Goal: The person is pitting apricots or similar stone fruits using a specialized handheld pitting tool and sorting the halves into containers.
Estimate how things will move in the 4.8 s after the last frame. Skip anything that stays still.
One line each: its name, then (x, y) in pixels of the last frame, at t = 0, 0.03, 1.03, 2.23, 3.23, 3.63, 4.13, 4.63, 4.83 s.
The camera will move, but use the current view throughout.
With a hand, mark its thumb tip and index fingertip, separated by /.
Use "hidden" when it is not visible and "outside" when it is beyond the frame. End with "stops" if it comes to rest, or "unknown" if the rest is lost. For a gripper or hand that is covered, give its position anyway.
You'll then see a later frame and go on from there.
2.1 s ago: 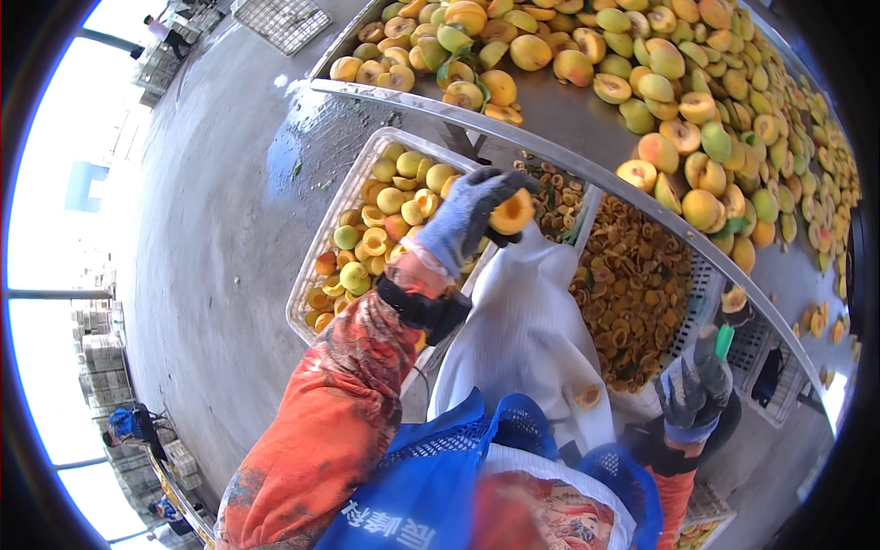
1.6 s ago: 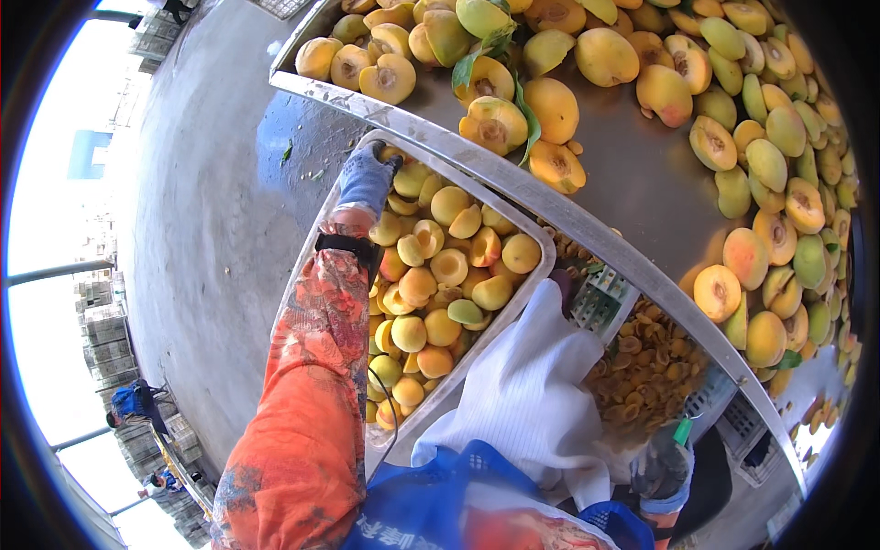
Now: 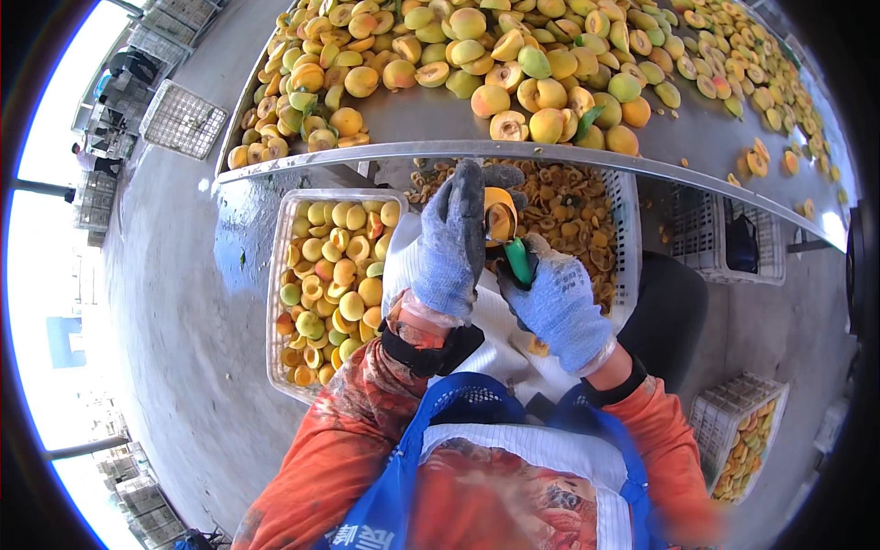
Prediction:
green-handled pitting tool: (517, 258) (516, 260) (619, 241) (586, 232) (522, 264) (519, 272) (538, 286) (538, 279) (528, 264)
yellow peach half: (499, 214) (499, 216) (417, 205) hidden hidden hidden hidden hidden hidden
yellow peach half: (509, 128) (509, 128) (509, 128) (513, 137) (508, 221) (517, 223) (522, 254) (531, 245) (519, 231)
left hand: (492, 197)/(497, 173) (494, 205)/(494, 173) (403, 174)/(429, 178) (519, 134)/(510, 117) (502, 203)/(507, 188) (511, 206)/(520, 187) (551, 224)/(544, 237) (546, 204)/(552, 223) (536, 191)/(547, 214)
right hand: (505, 275)/(522, 254) (504, 277)/(521, 256) (623, 276)/(599, 262) (563, 249)/(556, 250) (507, 278)/(525, 253) (494, 302)/(495, 297) (531, 323)/(518, 319) (535, 313)/(515, 308) (529, 293)/(505, 293)

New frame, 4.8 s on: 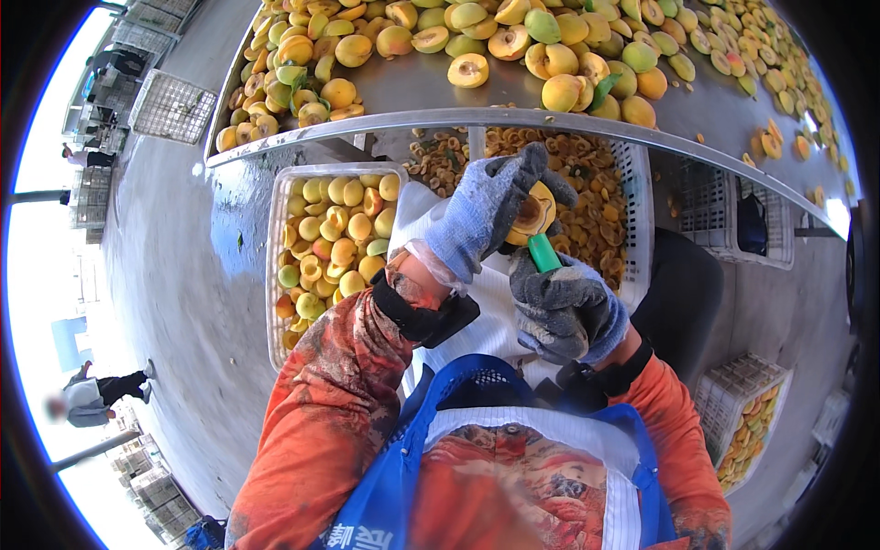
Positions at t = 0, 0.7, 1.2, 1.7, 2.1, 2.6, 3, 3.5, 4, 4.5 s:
green-handled pitting tool: (543, 252) (626, 208) (624, 218) (585, 238) (533, 241) (523, 272) (539, 267) (660, 268) (637, 231) (635, 237)
yellow-orange peach half: (467, 70) (467, 70) (467, 70) (474, 116) (512, 201) (519, 219) (529, 224) (524, 203) hidden hidden
left hand: (550, 169)/(561, 194) (361, 218)/(353, 202) (420, 83)/(410, 78) (467, 81)/(495, 95) (501, 192)/(491, 147) (507, 209)/(509, 176) (536, 173)/(552, 191) (512, 137)/(556, 168) (376, 266)/(370, 241) (570, 107)/(542, 78)
right hand: (544, 284)/(517, 283) (619, 223)/(606, 220) (615, 241)/(601, 241) (565, 257)/(567, 248) (519, 254)/(535, 240) (499, 297)/(506, 291) (527, 307)/(513, 300) (670, 303)/(654, 301) (632, 249)/(617, 243) (624, 255)/(610, 254)

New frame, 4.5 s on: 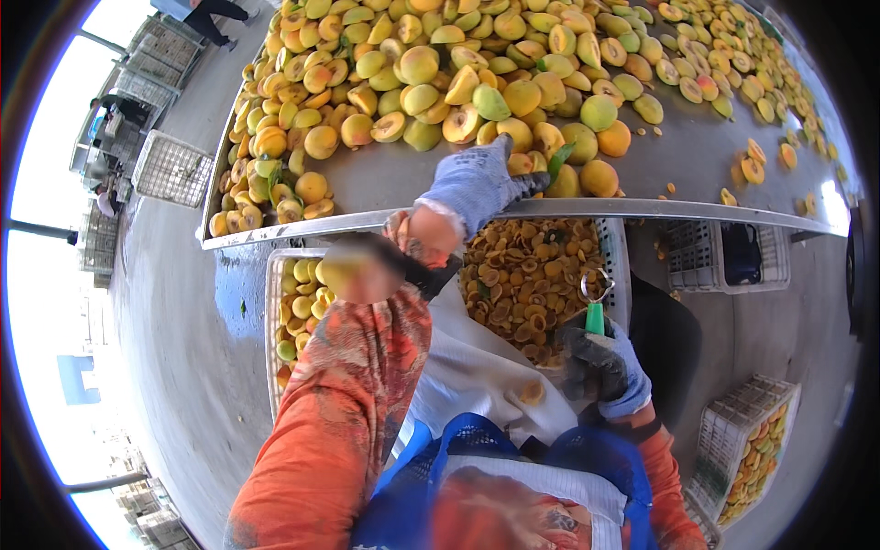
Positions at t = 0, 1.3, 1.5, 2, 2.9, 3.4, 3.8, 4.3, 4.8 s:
green-handled pitting tool: (594, 316) (491, 355) (487, 371) (498, 373) (591, 295) (517, 325) (554, 322) (566, 333) (533, 334)
yellow-orange peach half: (520, 165) (470, 327) (475, 326) (493, 329) hidden hidden hidden hidden hidden
greenish peach half: (491, 102) (491, 102) (491, 102) (491, 102) (491, 102) (491, 102) (491, 102) (471, 82) (509, 309)
left hand: (527, 185)/(500, 155) (468, 316)/(477, 286) (466, 310)/(479, 279) (500, 285)/(508, 285) (359, 431)/(339, 415) (368, 434)/(352, 426) (332, 310)/(330, 309) (493, 100)/(461, 81) (512, 295)/(505, 260)
right hand: (580, 337)/(571, 334) (471, 375)/(480, 365) (463, 409)/(464, 397) (489, 410)/(483, 398) (591, 312)/(571, 314) (511, 347)/(507, 341) (536, 346)/(536, 342) (555, 357)/(548, 354) (518, 353)/(534, 329)

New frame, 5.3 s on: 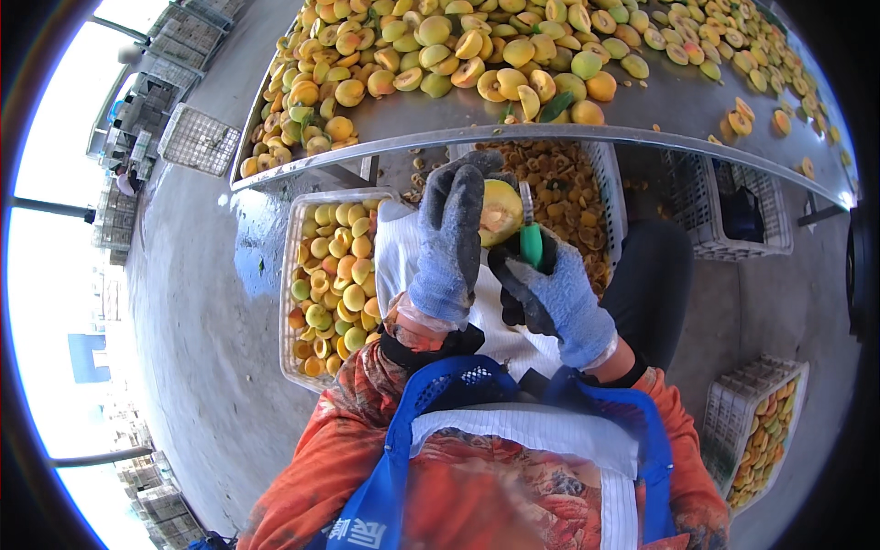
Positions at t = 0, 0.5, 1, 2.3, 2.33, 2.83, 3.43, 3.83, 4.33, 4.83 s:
green-handled pitting tool: (531, 243) (527, 248) (513, 259) (501, 270) (492, 272) (512, 263) (507, 260) (519, 269) (523, 253) (517, 258)
greenish peach half: (498, 212) (479, 209) (493, 220) (488, 233) (481, 234) (501, 232) (498, 231) (513, 236) (512, 232) (512, 227)
left hand: (494, 187)/(498, 168) (466, 192)/(474, 185) (469, 191)/(463, 184) (468, 203)/(487, 199) (462, 208)/(481, 207) (484, 206)/(497, 196) (492, 202)/(506, 194) (524, 201)/(539, 212) (515, 195)/(517, 194) (508, 192)/(519, 199)
right hand: (502, 259)/(508, 247) (508, 256)/(524, 241) (488, 271)/(507, 256) (481, 290)/(484, 285) (475, 297)/(478, 292) (490, 281)/(501, 270) (489, 290)/(490, 287) (503, 298)/(501, 292) (509, 290)/(505, 280) (508, 291)/(508, 293)

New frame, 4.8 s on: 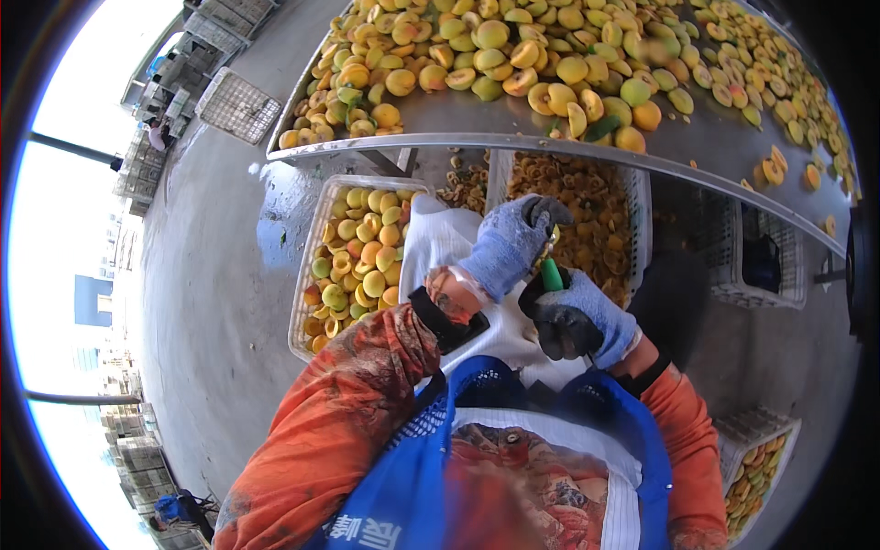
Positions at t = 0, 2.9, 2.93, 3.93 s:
green-handled pitting tool: (550, 274) (603, 244) (596, 247) (590, 271)
left hand: (551, 209)/(559, 217) (397, 380)/(394, 375) (394, 387)/(390, 379) (497, 67)/(491, 53)
right hand: (537, 304)/(536, 306) (585, 257)/(586, 261) (580, 258)/(582, 263) (575, 282)/(580, 274)

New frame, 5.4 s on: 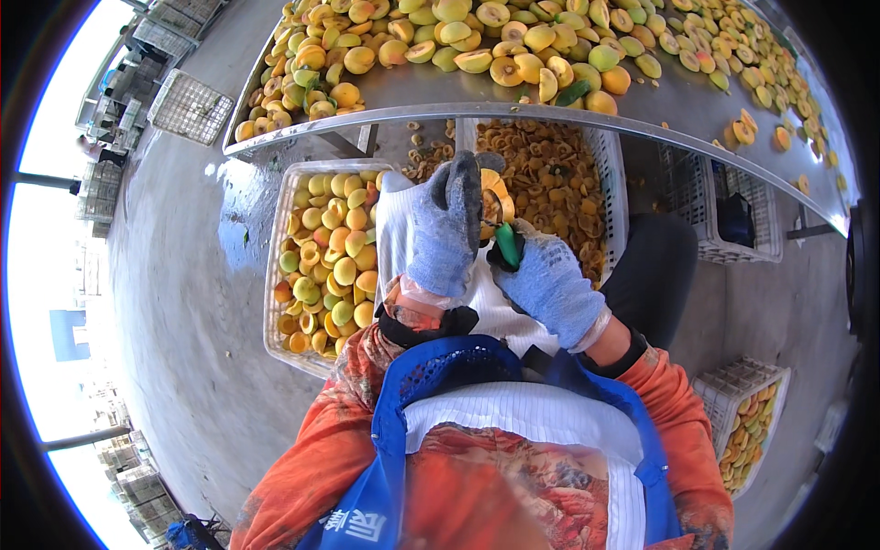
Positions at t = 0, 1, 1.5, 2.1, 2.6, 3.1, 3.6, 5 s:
green-handled pitting tool: (507, 243) (587, 198) (563, 208) (573, 212) (577, 227) (574, 231) (539, 187) (511, 240)
orange peach half: (495, 203) (436, 174) hidden hidden hidden hidden hidden hidden
yellow peach half: (473, 60) (473, 60) (473, 60) (473, 60) (473, 60) (482, 82) (506, 183) (493, 202)
left hand: (473, 163)/(479, 161) (411, 139)/(449, 151) (322, 350)/(305, 333) (340, 345)/(334, 337) (406, 85)/(401, 101) (493, 80)/(477, 79) (506, 160)/(504, 153) (487, 179)/(489, 160)
right hand: (492, 263)/(506, 242) (586, 219)/(563, 215) (555, 222)/(557, 229) (558, 228)/(558, 232) (560, 239)/(555, 242) (560, 242)/(555, 245) (517, 201)/(534, 181) (485, 266)/(488, 260)

